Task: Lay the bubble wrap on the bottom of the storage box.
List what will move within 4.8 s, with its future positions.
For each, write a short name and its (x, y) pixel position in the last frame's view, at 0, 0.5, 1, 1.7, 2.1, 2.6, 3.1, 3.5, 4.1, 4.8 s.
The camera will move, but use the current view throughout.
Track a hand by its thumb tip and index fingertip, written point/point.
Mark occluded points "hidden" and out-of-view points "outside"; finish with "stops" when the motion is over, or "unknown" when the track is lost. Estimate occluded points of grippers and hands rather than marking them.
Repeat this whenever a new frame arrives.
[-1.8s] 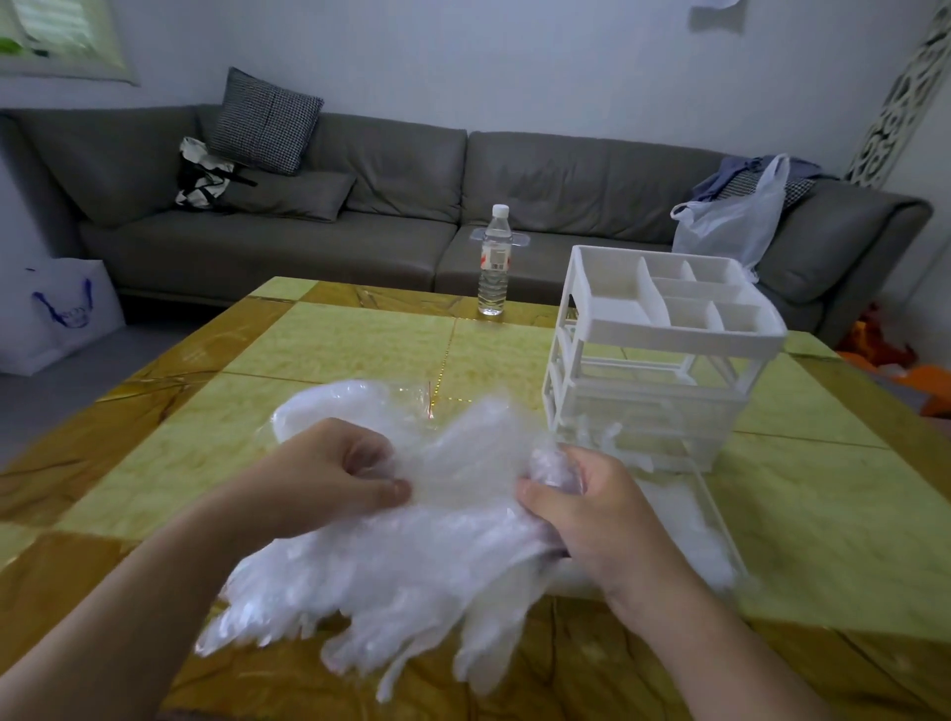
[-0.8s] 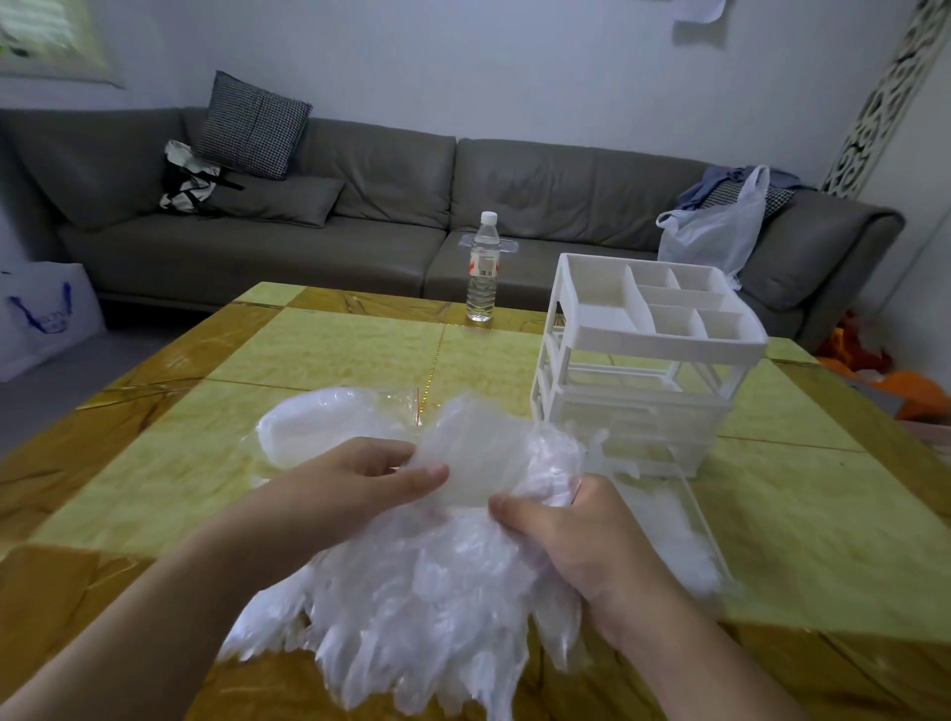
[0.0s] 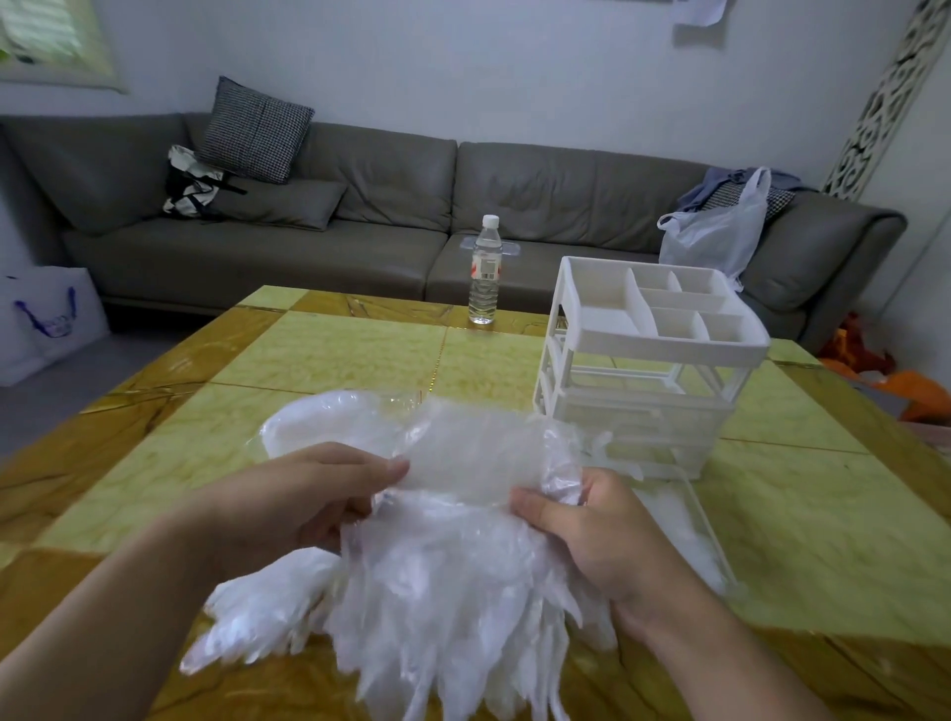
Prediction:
thick bunch of clear plastic gloves: (464, 550) (443, 512) (441, 570) (446, 571) (453, 573) (450, 570) (446, 570) (454, 568) (455, 574) (456, 578)
left hand: (412, 475)/(409, 510) (394, 447)/(373, 478) (438, 493)/(448, 511) (432, 467)/(424, 507) (449, 475)/(463, 489) (434, 457)/(460, 488) (439, 467)/(458, 493) (439, 468)/(456, 497) (454, 455)/(450, 502) (438, 460)/(473, 499)
right hand: (509, 499)/(507, 507) (589, 442)/(580, 444) (482, 498)/(472, 501) (501, 488)/(472, 474) (499, 503)/(454, 440) (516, 501)/(477, 457) (477, 484)/(493, 485) (516, 459)/(485, 472) (493, 509)/(461, 513) (485, 491)/(486, 447)

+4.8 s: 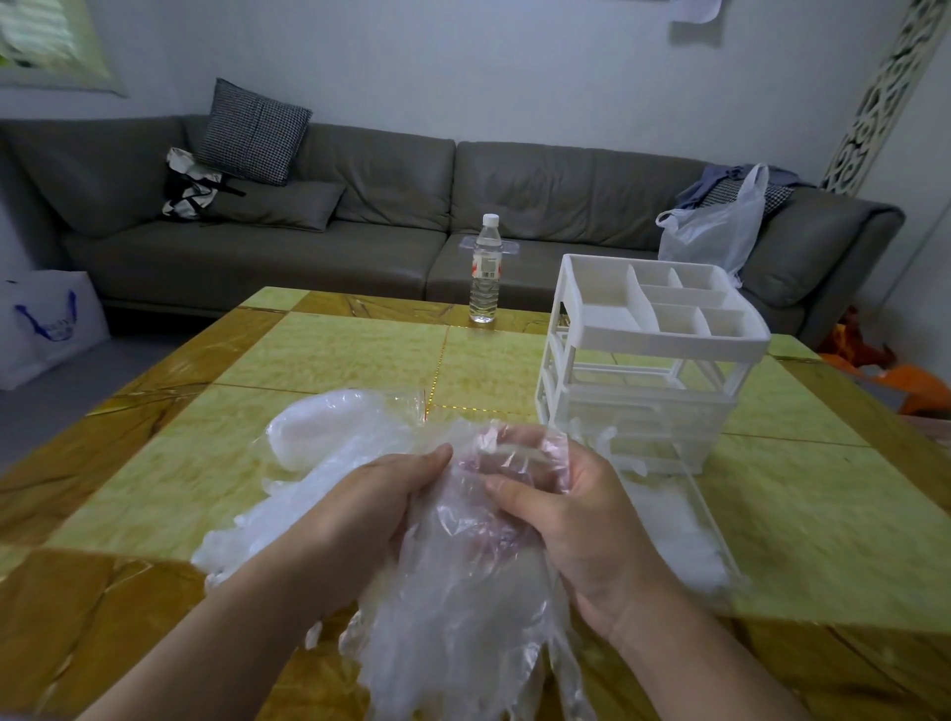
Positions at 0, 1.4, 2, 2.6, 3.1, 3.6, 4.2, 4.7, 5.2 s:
thick bunch of clear plastic gloves: (464, 572) (423, 501) (458, 519) (468, 522) (465, 518) (460, 512) (465, 513) (467, 520) (482, 539)
left hand: (444, 457)/(479, 494) (403, 426)/(410, 434) (440, 451)/(433, 474) (452, 467)/(454, 464) (429, 452)/(441, 461) (421, 447)/(432, 455) (426, 445)/(437, 452) (443, 442)/(453, 454) (441, 442)/(443, 471)
right hand: (491, 486)/(492, 443) (548, 480)/(579, 473) (531, 453)/(544, 428) (529, 439)/(535, 474) (525, 503)/(523, 496) (521, 504)/(521, 504) (530, 448)/(535, 458) (525, 458)/(564, 475) (535, 461)/(537, 466)

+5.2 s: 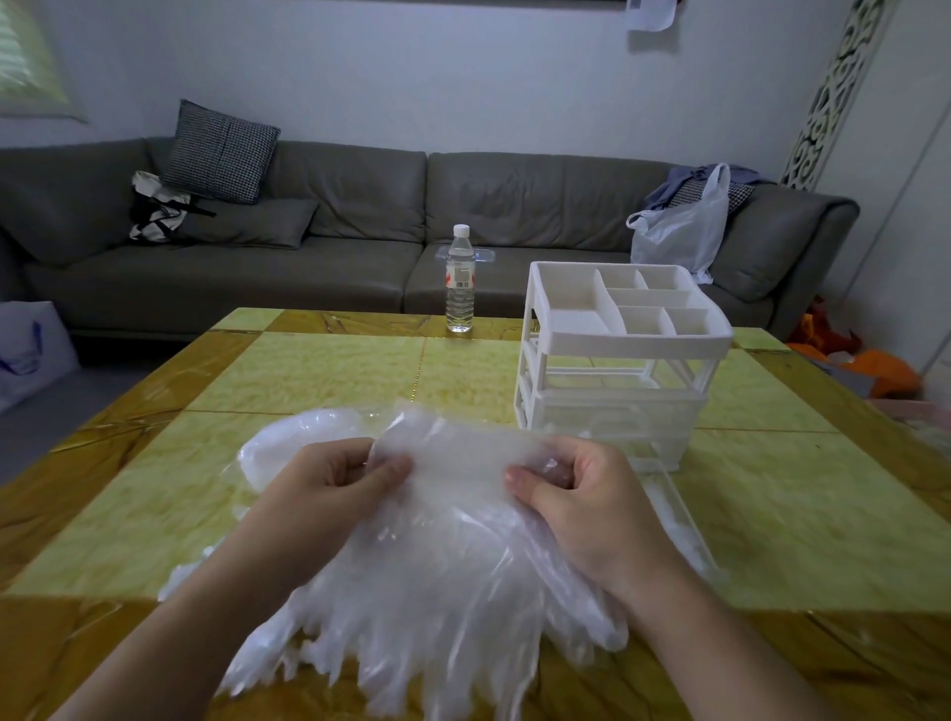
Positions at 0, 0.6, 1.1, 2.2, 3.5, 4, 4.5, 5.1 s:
thick bunch of clear plastic gloves: (458, 553) (433, 536) (456, 557) (571, 518) (608, 528) (623, 530) (594, 522) (589, 520)
left hand: (411, 459)/(416, 487) (408, 488)/(398, 494) (426, 510)/(425, 511) (482, 443)/(491, 483) (604, 546)/(588, 476) (617, 550)/(598, 499) (617, 560)/(591, 474) (575, 546)/(558, 501)
right hand: (508, 470)/(510, 475) (513, 553)/(536, 550) (492, 538)/(513, 480) (623, 479)/(623, 471) (648, 497)/(657, 504) (671, 462)/(662, 425) (595, 546)/(609, 498) (596, 541)/(607, 488)

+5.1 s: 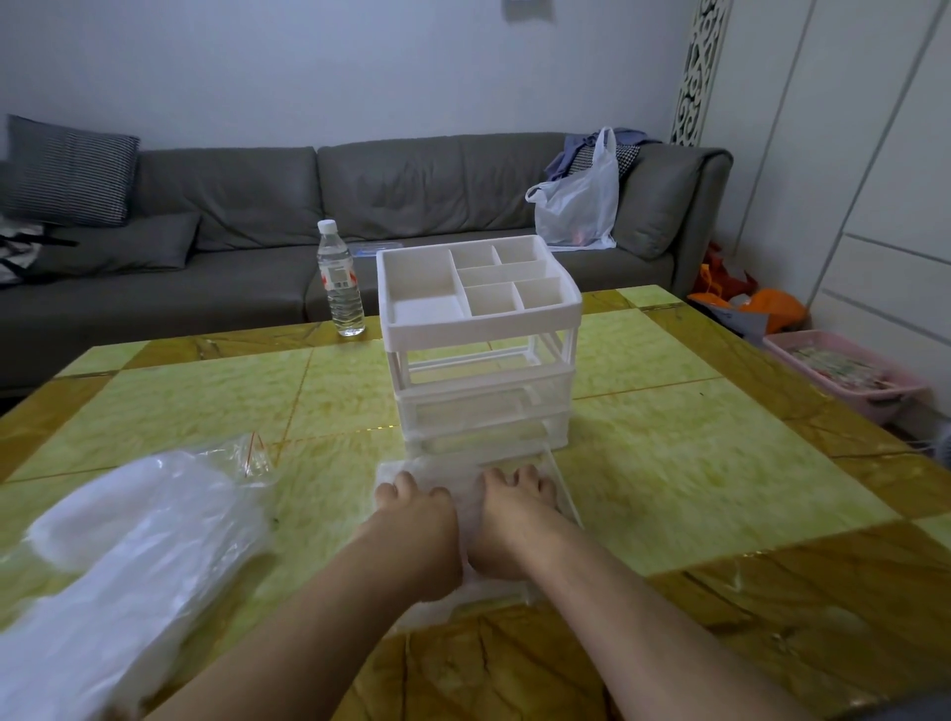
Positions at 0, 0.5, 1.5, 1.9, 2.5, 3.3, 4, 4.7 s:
thick bunch of clear plastic gloves: (467, 520) (468, 508) (460, 543) (462, 536) (468, 534) (282, 585) stops
left hand: (449, 554)/(433, 506) (450, 551)/(450, 481) (441, 572)/(437, 565) (441, 539)/(431, 545) (431, 544)/(418, 503) (214, 575)/(119, 547) (177, 560)/(158, 552) (125, 567)/(121, 558)
right hand: (471, 542)/(487, 481) (451, 556)/(451, 489) (492, 548)/(470, 476) (486, 556)/(468, 484) (476, 557)/(466, 475) (451, 488)/(424, 508) (388, 529)/(351, 555) (378, 532)/(341, 563)

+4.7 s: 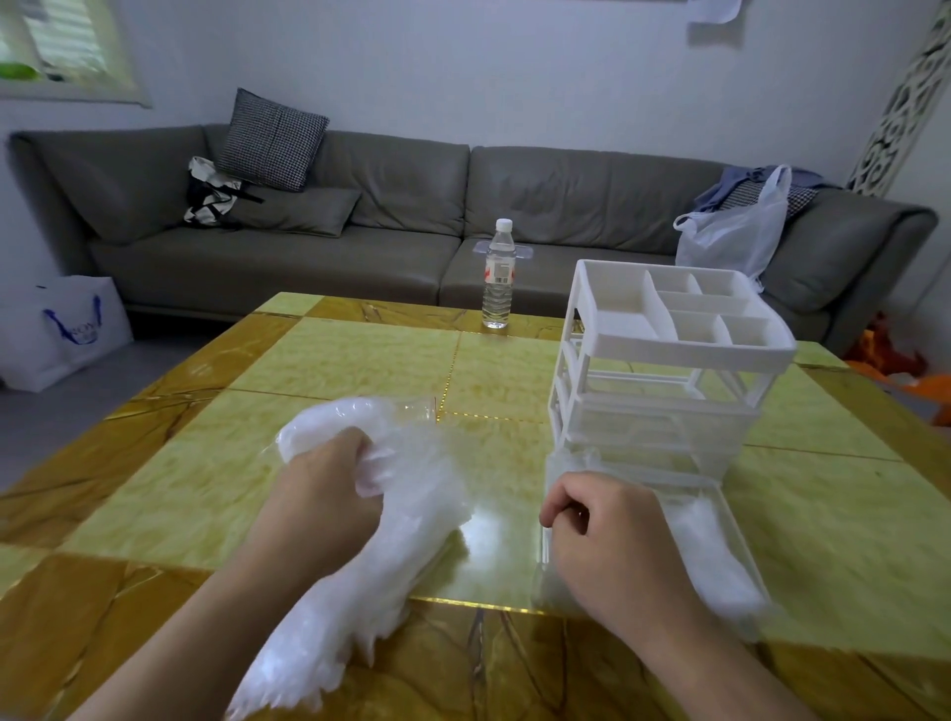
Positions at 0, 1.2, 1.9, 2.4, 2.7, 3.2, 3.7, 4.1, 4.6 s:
thin bunch of clear plastic gloves: (409, 498) (482, 519) (472, 508) (498, 524) (519, 535) (501, 564) (497, 565) (508, 602) (509, 632)
left hand: (362, 484)/(364, 476) (470, 492)/(463, 487) (441, 458)/(434, 480) (452, 496)/(467, 488) (444, 568)/(478, 489) (451, 479)/(474, 500) (455, 474)/(469, 486) (453, 479)/(456, 471) (490, 548)/(516, 515)
right hand: (578, 519)/(550, 535) (503, 475)/(507, 489) (532, 507)/(537, 507) (522, 464)/(538, 453) (573, 463)/(574, 473) (549, 484)/(552, 476) (568, 454)/(568, 453) (528, 492)/(533, 497) (496, 506)/(516, 502)

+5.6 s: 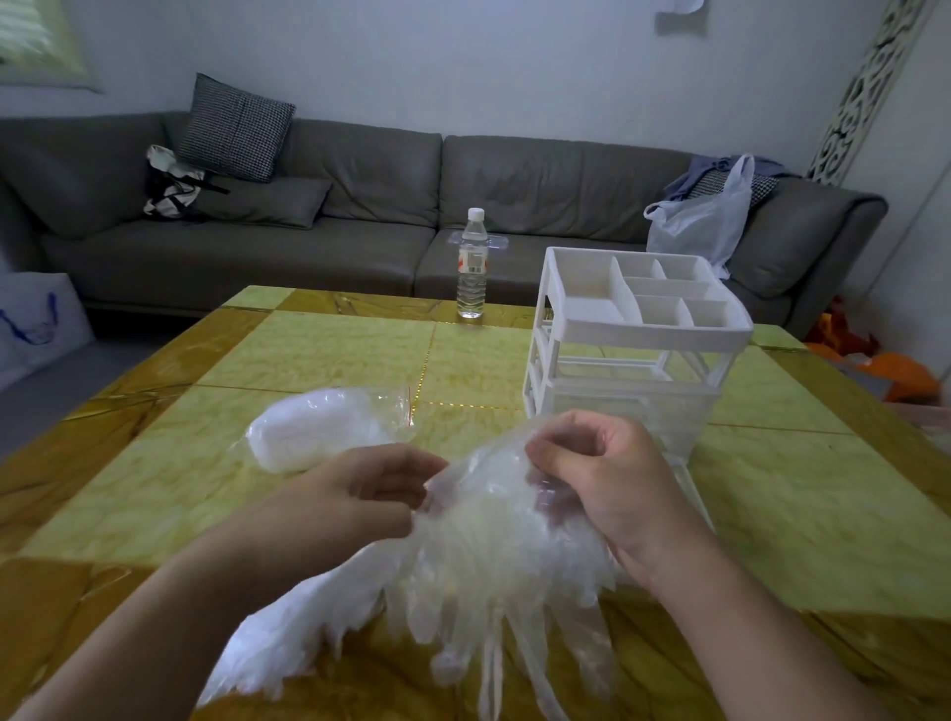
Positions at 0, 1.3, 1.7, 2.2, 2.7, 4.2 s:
thin bunch of clear plastic gloves: (498, 550) (460, 528) (476, 557) (559, 577) (544, 571) (510, 566)
clear plastic glove: hidden hidden hidden (395, 496) (346, 485) (301, 370)
left hand: (406, 533)/(448, 480) (395, 434)/(420, 460) (429, 446)/(446, 481) (413, 542)/(375, 495) (324, 445)/(338, 461) (258, 401)/(311, 380)
right hand: (528, 449)/(531, 453) (518, 484)/(530, 474) (502, 463)/(506, 467) (565, 485)/(570, 489) (552, 481)/(560, 488) (533, 476)/(554, 489)

